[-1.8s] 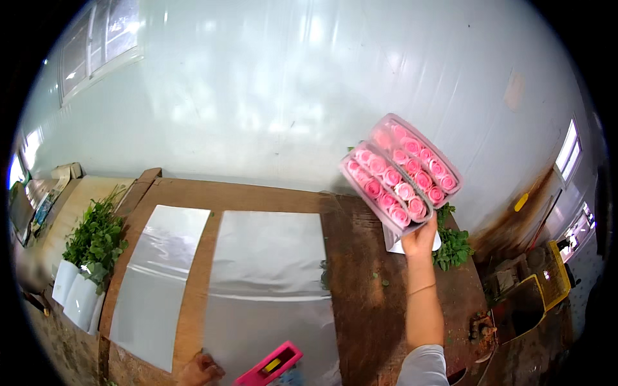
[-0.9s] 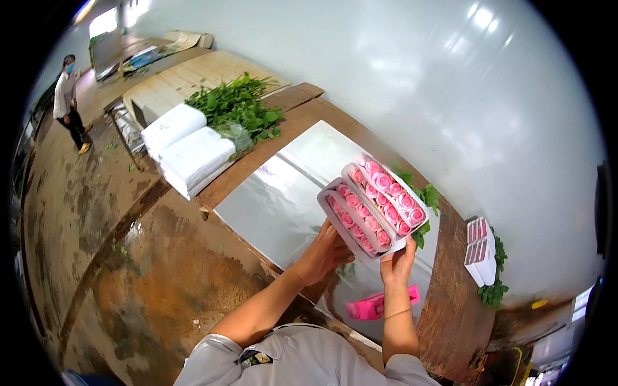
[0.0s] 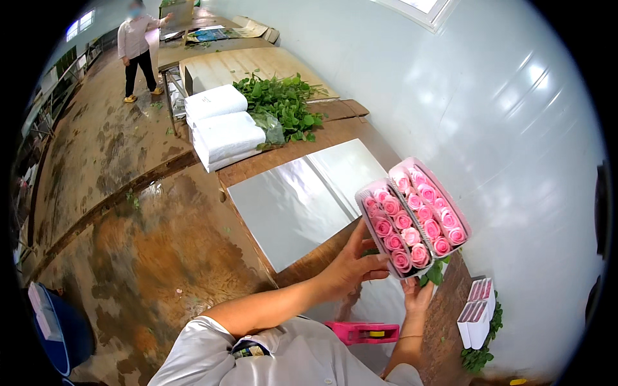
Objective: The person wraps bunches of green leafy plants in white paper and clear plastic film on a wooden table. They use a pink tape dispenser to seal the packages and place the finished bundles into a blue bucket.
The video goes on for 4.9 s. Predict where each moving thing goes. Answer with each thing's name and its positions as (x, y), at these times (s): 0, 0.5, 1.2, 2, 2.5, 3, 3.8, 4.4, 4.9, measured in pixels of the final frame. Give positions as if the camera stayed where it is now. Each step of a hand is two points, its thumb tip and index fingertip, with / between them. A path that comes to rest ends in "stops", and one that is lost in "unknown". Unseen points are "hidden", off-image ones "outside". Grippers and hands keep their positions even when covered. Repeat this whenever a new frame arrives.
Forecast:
bunch of pink roses in white paper: (413, 220) (450, 257) (433, 249) (393, 222) (398, 246) (394, 250) (390, 247) (391, 253) (376, 245)
left hand: (387, 257)/(370, 216) (409, 311)/(413, 248) (376, 297)/(390, 243) (386, 259)/(371, 221) (388, 286)/(380, 238) (381, 290)/(375, 241) (374, 281)/(369, 237) (372, 285)/(367, 238) (374, 279)/(356, 229)
right hand: (433, 274)/(422, 265) (440, 288)/(437, 271) (443, 286)/(438, 263) (432, 195)/(427, 202) (422, 280)/(416, 276) (422, 265)/(419, 253) (421, 259)/(415, 247) (419, 260)/(414, 247) (409, 246)/(403, 233)

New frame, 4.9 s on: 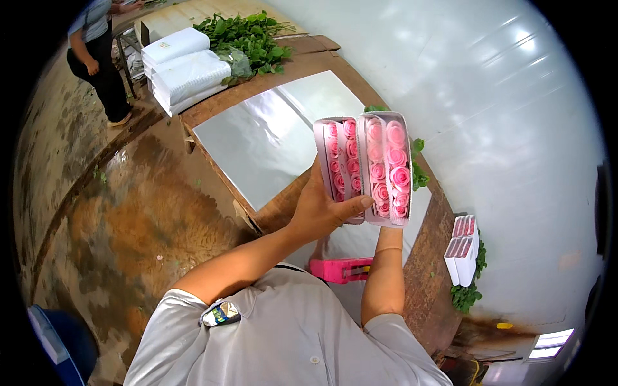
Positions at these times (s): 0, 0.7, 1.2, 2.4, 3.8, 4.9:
bunch of pink roses in white paper: (365, 169) (369, 164) (379, 163) (379, 180) (391, 185) (346, 178)
left hand: (372, 201)/(344, 148) (371, 196)/(340, 144) (374, 189)/(346, 144) (379, 212)/(348, 152) (350, 179)/(399, 160) (285, 129)/(303, 149)
right hand: (398, 173)/(389, 159) (393, 171)/(385, 157) (406, 184)/(394, 173) (410, 183)/(401, 171) (406, 241)/(391, 216) (390, 206)/(383, 197)

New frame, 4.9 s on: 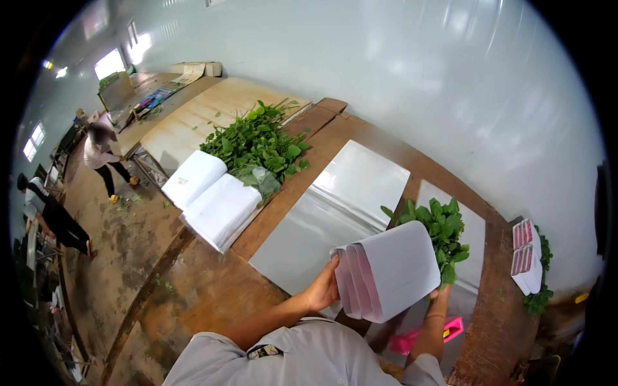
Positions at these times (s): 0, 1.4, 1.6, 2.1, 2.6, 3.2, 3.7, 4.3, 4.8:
bunch of pink roses in white paper: (404, 259) (365, 221) (369, 223) (366, 221) (370, 226) stops
left hand: (337, 255)/(358, 258) (302, 228)/(300, 225) (307, 227)/(304, 226) (298, 221)/(294, 222) (304, 271)/(305, 266) (306, 276)/(305, 269) (302, 272)/(301, 269) (298, 270)/(296, 269) (304, 280)/(305, 277)
right hand: (450, 264)/(442, 257) (416, 263)/(409, 259) (417, 264)/(411, 260) (400, 267)/(397, 267) (362, 288)/(358, 294) (355, 299)/(356, 301) (350, 293)/(351, 297) (349, 291)/(349, 294) (356, 292)/(357, 293)

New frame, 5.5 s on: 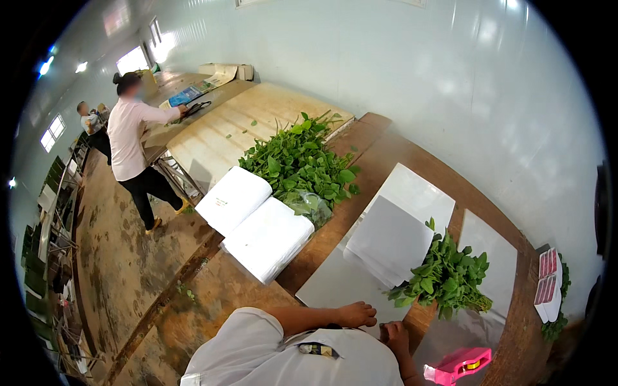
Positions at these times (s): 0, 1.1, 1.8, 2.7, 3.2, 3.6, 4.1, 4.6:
clear plastic film sheet: (365, 268) (358, 283) (360, 293) (406, 247) (393, 244) stops
left hand: (365, 327)/(367, 324) (369, 319)/(363, 317) (322, 292)/(324, 287) (408, 237)/(405, 233) (393, 227)/(391, 223) (393, 224)/(390, 221) (400, 232)/(397, 230) (402, 234)/(401, 232)
right hand: (374, 337)/(384, 328) (373, 328)/(382, 321) (385, 321)/(385, 320) (450, 255)/(449, 259) (468, 384)/(463, 385) (450, 378)/(439, 383) (473, 308)/(466, 316) (412, 247)/(424, 252)

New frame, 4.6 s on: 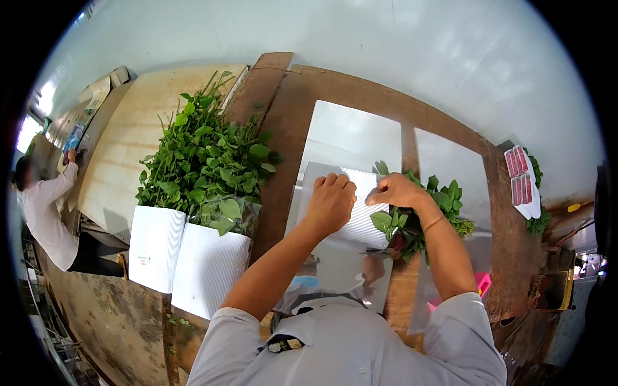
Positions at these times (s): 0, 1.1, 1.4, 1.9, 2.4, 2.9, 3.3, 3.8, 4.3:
clear plastic film sheet: (348, 210) (348, 189) (345, 194) (351, 148) (353, 219) (356, 216) (357, 219) (355, 214) (352, 207)
left hand: (354, 198)/(352, 195) (277, 174)/(290, 193) (317, 129)/(307, 134) (351, 86)/(350, 85) (294, 226)/(295, 219) (346, 240)/(366, 213) (347, 243)/(367, 216) (345, 238)/(356, 213) (347, 235)/(361, 207)
right hand: (370, 204)/(385, 201) (273, 204)/(280, 195) (283, 224)/(284, 209) (370, 197)/(374, 185) (407, 219)/(405, 217) (399, 237)/(399, 234) (397, 236)/(399, 235) (380, 236)/(376, 227) (371, 245)/(366, 239)

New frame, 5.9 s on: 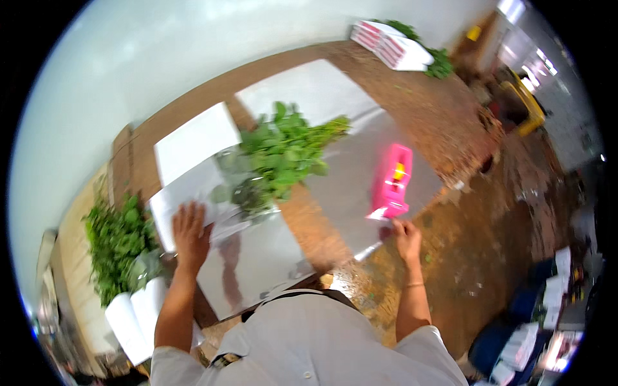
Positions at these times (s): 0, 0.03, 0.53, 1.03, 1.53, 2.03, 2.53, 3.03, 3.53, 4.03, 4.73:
strip of clear tape: hidden hidden hidden hidden (392, 211) (363, 254) (181, 243) (193, 258) (215, 244) (232, 235) hidden
left hand: (210, 226)/(204, 205) (212, 226)/(205, 205) (216, 227)/(208, 207) (211, 237)/(204, 214) (376, 228)/(370, 223) (361, 215)/(358, 218) (158, 199)/(149, 192) (174, 252)/(177, 251) (174, 255)/(176, 256) (187, 238)/(185, 237) (385, 216)/(383, 219)
right hand: (395, 221)/(392, 230) (396, 224)/(393, 234) (243, 219)/(252, 231) (269, 212)/(282, 214) (399, 210)/(398, 215) (360, 281)/(357, 285) (207, 273)/(208, 278) (212, 265)/(219, 274) (254, 232)/(267, 236) (291, 226)/(291, 225) (378, 277)/(375, 282)

